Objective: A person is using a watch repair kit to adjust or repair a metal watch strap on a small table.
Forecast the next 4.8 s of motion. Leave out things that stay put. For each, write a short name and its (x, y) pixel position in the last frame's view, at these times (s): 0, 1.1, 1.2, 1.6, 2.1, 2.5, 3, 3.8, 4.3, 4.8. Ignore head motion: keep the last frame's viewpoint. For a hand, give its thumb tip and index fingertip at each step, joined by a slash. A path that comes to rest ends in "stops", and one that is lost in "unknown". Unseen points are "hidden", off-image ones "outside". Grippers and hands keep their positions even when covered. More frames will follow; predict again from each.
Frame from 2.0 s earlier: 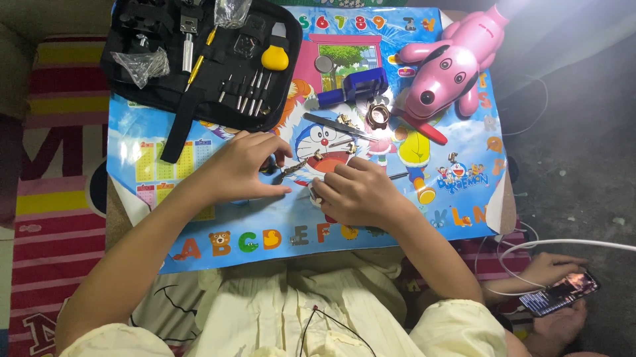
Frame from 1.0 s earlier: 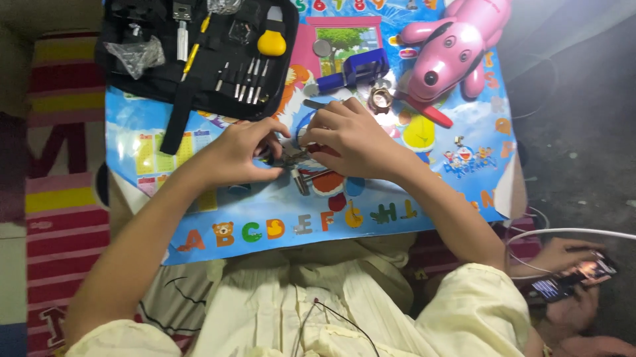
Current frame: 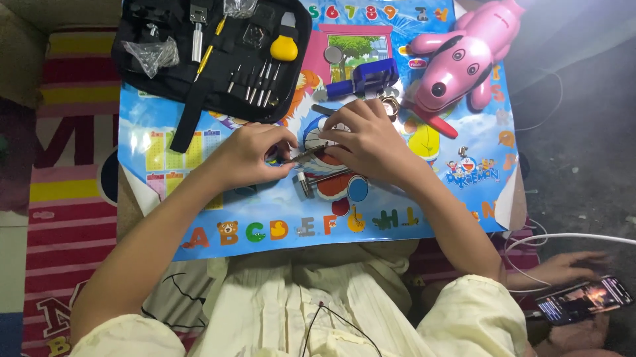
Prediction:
gold metal watch strap: (298, 158) (304, 154) (304, 153) (299, 156) (303, 149) (318, 148) (319, 149) (310, 147) stops
left hand: (291, 163)/(295, 148) (295, 169)/(299, 146) (295, 169)/(300, 145) (298, 174)/(299, 148) (310, 162)/(307, 144) (324, 161)/(316, 135) (323, 156)/(315, 142) (319, 148)/(323, 143) (320, 152)/(323, 146) (320, 153)/(322, 148)
right hand: (325, 149)/(325, 138) (339, 149)/(333, 143) (339, 149)/(332, 141) (338, 146)/(333, 137) (339, 144)/(333, 139) (339, 134)/(338, 132) (339, 141)/(333, 139) (332, 148)/(330, 142) stops

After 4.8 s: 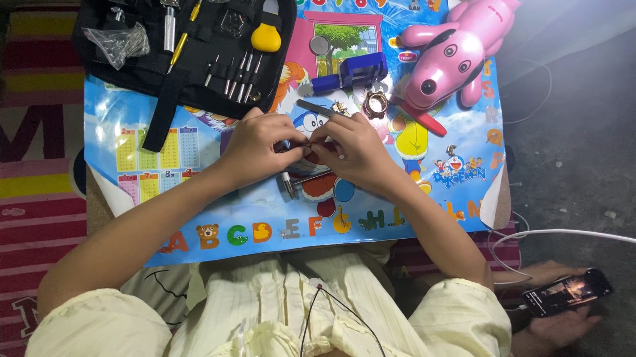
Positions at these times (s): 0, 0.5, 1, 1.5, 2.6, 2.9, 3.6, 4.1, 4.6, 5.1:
gold metal watch strap: (293, 146) (290, 149) (288, 149) (290, 150) (293, 148) (292, 147) (296, 146) (298, 132) (284, 140) (285, 131)
small gold strap end link: hidden hidden hidden hidden hidden hidden hidden hidden (315, 160) (303, 147)
left hand: (303, 148)/(306, 144) (302, 148)/(306, 148) (304, 148)/(304, 149) (305, 146)/(304, 149) (301, 148)/(307, 146) (304, 148)/(309, 143) (305, 149)/(311, 141) (305, 138)/(308, 131) (294, 116)/(291, 111) (277, 110)/(286, 106)
right hand: (315, 145)/(310, 139) (313, 149)/(308, 143) (313, 144)/(312, 139) (356, 102)/(350, 105) (313, 146)/(313, 144) (313, 146)/(314, 143) (315, 143)/(313, 140) (322, 141)/(325, 139) (315, 164)/(322, 163) (310, 153)/(309, 144)

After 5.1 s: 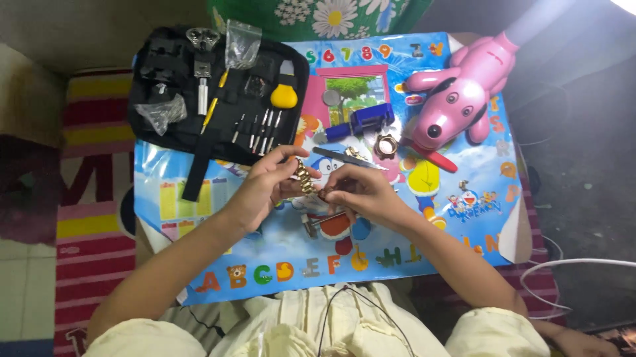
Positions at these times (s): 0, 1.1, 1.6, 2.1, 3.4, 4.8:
gold metal watch strap: (304, 178) (308, 184) (311, 195) (318, 189) (308, 188) (308, 185)
left hand: (296, 160)/(305, 154) (326, 194)/(307, 171) (320, 198)/(306, 195) (320, 201)/(325, 194) (320, 190)/(327, 189) (326, 191)/(330, 188)
right hand: (329, 198)/(328, 189) (326, 188)/(338, 199) (323, 191)/(334, 194) (338, 176)/(345, 183) (339, 183)/(335, 179) (334, 183)/(328, 179)

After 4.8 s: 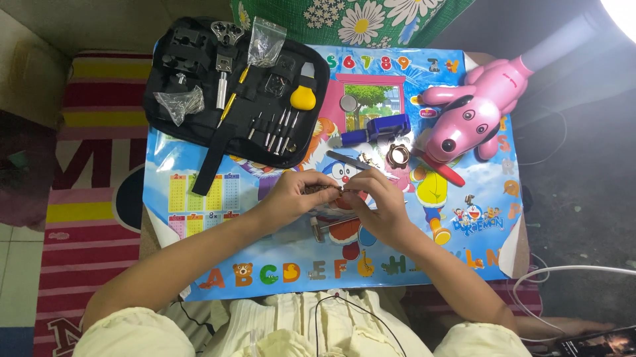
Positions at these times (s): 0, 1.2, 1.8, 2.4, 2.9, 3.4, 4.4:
right hand: (347, 188)/(342, 184) (346, 194)/(340, 197) outside unknown

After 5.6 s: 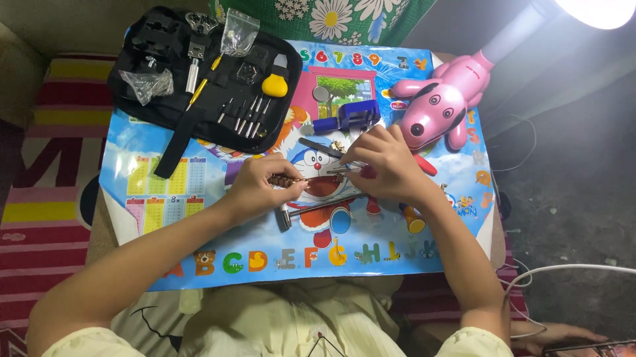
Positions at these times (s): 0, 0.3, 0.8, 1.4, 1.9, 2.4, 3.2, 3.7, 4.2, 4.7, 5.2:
right hand: (347, 170)/(347, 162) (352, 169)/(351, 162) (347, 174)/(351, 171) (342, 174)/(344, 172) (355, 176)/(353, 171) (346, 173)/(348, 164) (335, 182)/(326, 165) (337, 185)/(326, 186) (341, 178)/(324, 172) (340, 174)/(334, 165) (347, 177)/(339, 170)

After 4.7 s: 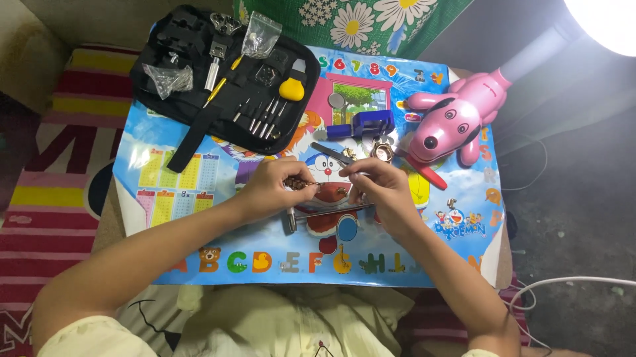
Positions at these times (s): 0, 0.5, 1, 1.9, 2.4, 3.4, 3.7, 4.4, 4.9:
gold metal watch strap: (298, 183) (299, 188) (299, 189) (300, 190) (298, 194) (295, 176) (298, 176) (293, 173) (298, 170)
small watchmaker's hammer: (326, 213) (326, 213) (326, 213) (326, 213) (326, 213) (326, 213) (326, 213) (334, 228) (363, 303)
left hand: (314, 191)/(311, 191) (314, 194)/(311, 194) (315, 197)/(311, 195) (313, 201)/(308, 202) (312, 202)/(307, 203) (308, 183)/(307, 187) (309, 183)/(307, 184) (309, 181)/(307, 185) (308, 178)/(307, 179)
right hand: (354, 178)/(348, 169) (360, 181)/(354, 174) (346, 181)/(340, 175) (381, 152)/(379, 151) (373, 162)/(368, 154) (385, 156)/(382, 149) (375, 198)/(370, 190) (372, 234)/(378, 240) (382, 321)/(390, 284)

